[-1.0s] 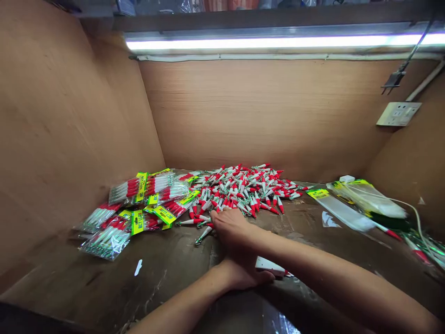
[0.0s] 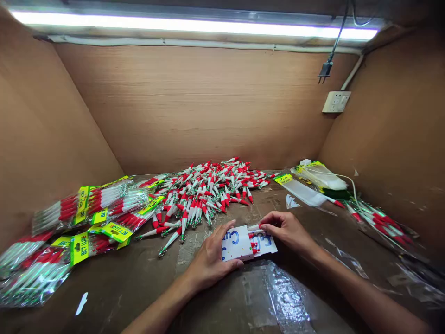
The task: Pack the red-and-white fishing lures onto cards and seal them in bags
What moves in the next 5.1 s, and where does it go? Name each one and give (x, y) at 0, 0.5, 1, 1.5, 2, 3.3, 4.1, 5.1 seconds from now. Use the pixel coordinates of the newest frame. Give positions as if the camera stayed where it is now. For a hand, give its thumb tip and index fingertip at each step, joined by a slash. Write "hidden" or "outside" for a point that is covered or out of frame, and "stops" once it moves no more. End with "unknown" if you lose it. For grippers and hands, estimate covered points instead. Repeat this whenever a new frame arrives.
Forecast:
white cardboard sleeve with blue lettering: (247, 243) (246, 253) (245, 254) (245, 255) (246, 235) (253, 250) (251, 256) (269, 256)
clear bag with yellow header: (300, 190) (300, 190) (300, 190) (300, 190) (300, 190) (295, 187) (228, 245) (222, 256)
red-and-white fishing lure: hidden hidden hidden (219, 166) (266, 214) hidden hidden hidden
left hand: (240, 262)/(235, 223) (241, 277)/(239, 229) (239, 282)/(237, 230) (238, 281)/(236, 231) (233, 255)/(230, 216) (244, 276)/(245, 234) (222, 233)/(217, 240) (221, 239)/(217, 249)
right hand: (262, 226)/(261, 227) (254, 244)/(252, 248) (203, 199)/(208, 198) (216, 175)/(216, 174) (280, 214)/(274, 213) (304, 194)/(305, 196) (245, 213)/(240, 210) (282, 283)/(275, 242)

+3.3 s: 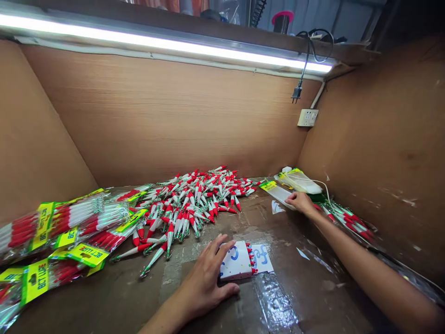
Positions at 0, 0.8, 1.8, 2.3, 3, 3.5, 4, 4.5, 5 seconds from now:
white cardboard sleeve with blue lettering: (243, 260) (241, 266) (258, 264) (271, 256) (279, 271) (278, 276) (275, 274) (267, 273) (265, 276)
clear bag with yellow header: (280, 194) (218, 258) (211, 270) (211, 274) (223, 274) (232, 269) (220, 268) (222, 269) (221, 278)
left hand: (235, 289)/(235, 244) (212, 245)/(207, 253) (211, 252)/(207, 263) (214, 257)/(218, 250) (233, 273)/(245, 266) (249, 317)/(248, 286) (261, 295)/(254, 279) (252, 282)/(255, 287) (265, 315)/(271, 292)
right hand: (288, 200)/(289, 202) (235, 222)/(230, 219) (272, 292)/(264, 249) (299, 276)/(276, 236) (307, 294)/(281, 247) (311, 296)/(279, 255) (296, 297)/(272, 253) (288, 300)/(266, 253) (282, 299)/(261, 255)

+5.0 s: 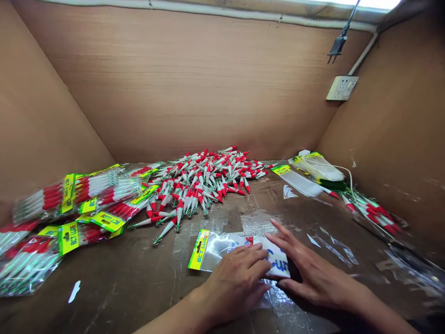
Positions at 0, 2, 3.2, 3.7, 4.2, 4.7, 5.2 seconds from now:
white cardboard sleeve with blue lettering: (271, 258) (203, 180) (229, 210) (256, 177) (278, 195) stops
clear bag with yellow header: (226, 253) (226, 203) (240, 256) (238, 265) (240, 271) (251, 248) (250, 246)
left hand: (268, 290)/(275, 271) (198, 215)/(216, 164) (207, 192)/(244, 193) (209, 195)/(246, 200) (215, 195)/(244, 198) (244, 226)/(245, 224) (250, 236)/(243, 234)
right hand: (285, 278)/(268, 236) (275, 202)/(278, 179) (266, 204)/(261, 186) (270, 164)/(263, 165) (234, 237)/(225, 231) (249, 212)/(244, 212) (249, 213)/(244, 213)

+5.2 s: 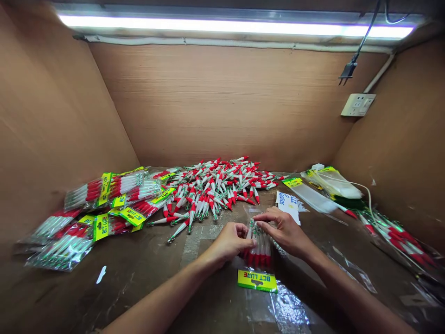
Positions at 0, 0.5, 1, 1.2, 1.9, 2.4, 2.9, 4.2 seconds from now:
clear bag with yellow header: (258, 254) (256, 255) (270, 274) (266, 271) (264, 278) (264, 278) (269, 283) (244, 261)
left hand: (258, 244)/(251, 242) (259, 242)/(253, 239) (261, 241)/(261, 238) (256, 231)/(259, 237) (257, 286)/(258, 267) (256, 288)/(257, 257) (249, 247)/(252, 243) (239, 252)/(239, 250)
right hand: (259, 222)/(253, 221) (259, 222)/(253, 222) (256, 231)/(253, 236) (256, 230)/(253, 235) (254, 239)/(253, 244) (253, 241)/(254, 248) (255, 242)/(258, 249) (257, 235)/(249, 236)

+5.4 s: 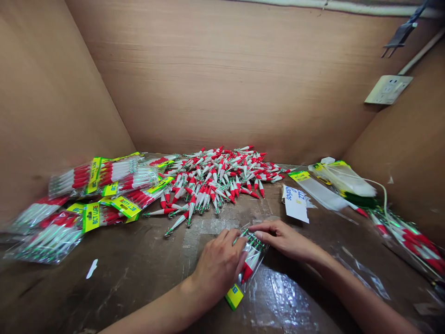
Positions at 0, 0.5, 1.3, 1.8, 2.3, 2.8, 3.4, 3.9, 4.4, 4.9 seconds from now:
clear bag with yellow header: (248, 263) (236, 280) (238, 287) (243, 275) (250, 269) (247, 265) (248, 267) (249, 270) (248, 264) (247, 251)
left hand: (242, 251)/(248, 245) (244, 234)/(241, 220) (238, 237)/(239, 250) (240, 226)/(246, 218) (245, 222)/(246, 215) (245, 228)/(243, 231) (242, 233)/(241, 233) (249, 256)/(253, 236) (246, 251)/(244, 246) (245, 246)/(236, 234)
right hand: (257, 233)/(249, 233) (249, 243)/(239, 243) (247, 228)/(247, 234) (329, 221)/(316, 220) (381, 278)/(359, 261) (257, 230)/(254, 231) (262, 233)/(260, 237) (265, 236)/(253, 238) (266, 238)/(260, 245) (261, 233)/(255, 233)

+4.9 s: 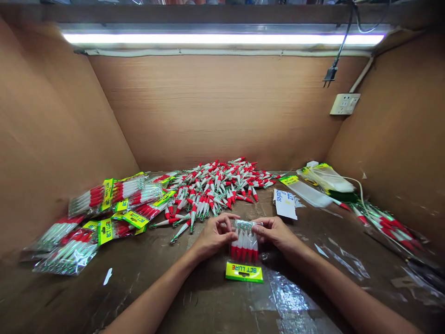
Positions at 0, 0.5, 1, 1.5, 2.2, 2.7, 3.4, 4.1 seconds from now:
white cardboard sleeve with blue lettering: (285, 204) (285, 204) (285, 204) (285, 204) (282, 202) (248, 244) (245, 266) (239, 241)
clear bag with yellow header: (244, 248) (241, 245) (239, 246) (237, 246) (112, 175) (112, 175) hidden hidden
left hand: (239, 239)/(232, 232) (243, 227)/(244, 222) (233, 217)/(237, 216) (229, 213)/(233, 213) (190, 188)/(192, 185) (244, 269)/(243, 228) (241, 279)/(247, 256) (232, 260)/(239, 224)
right hand: (252, 228)/(248, 231) (248, 227)/(244, 225) (249, 237)/(244, 222) (251, 219)/(245, 220) (282, 213)/(283, 199) (255, 222)/(253, 219) (159, 226)/(159, 228) (257, 217)/(258, 217)

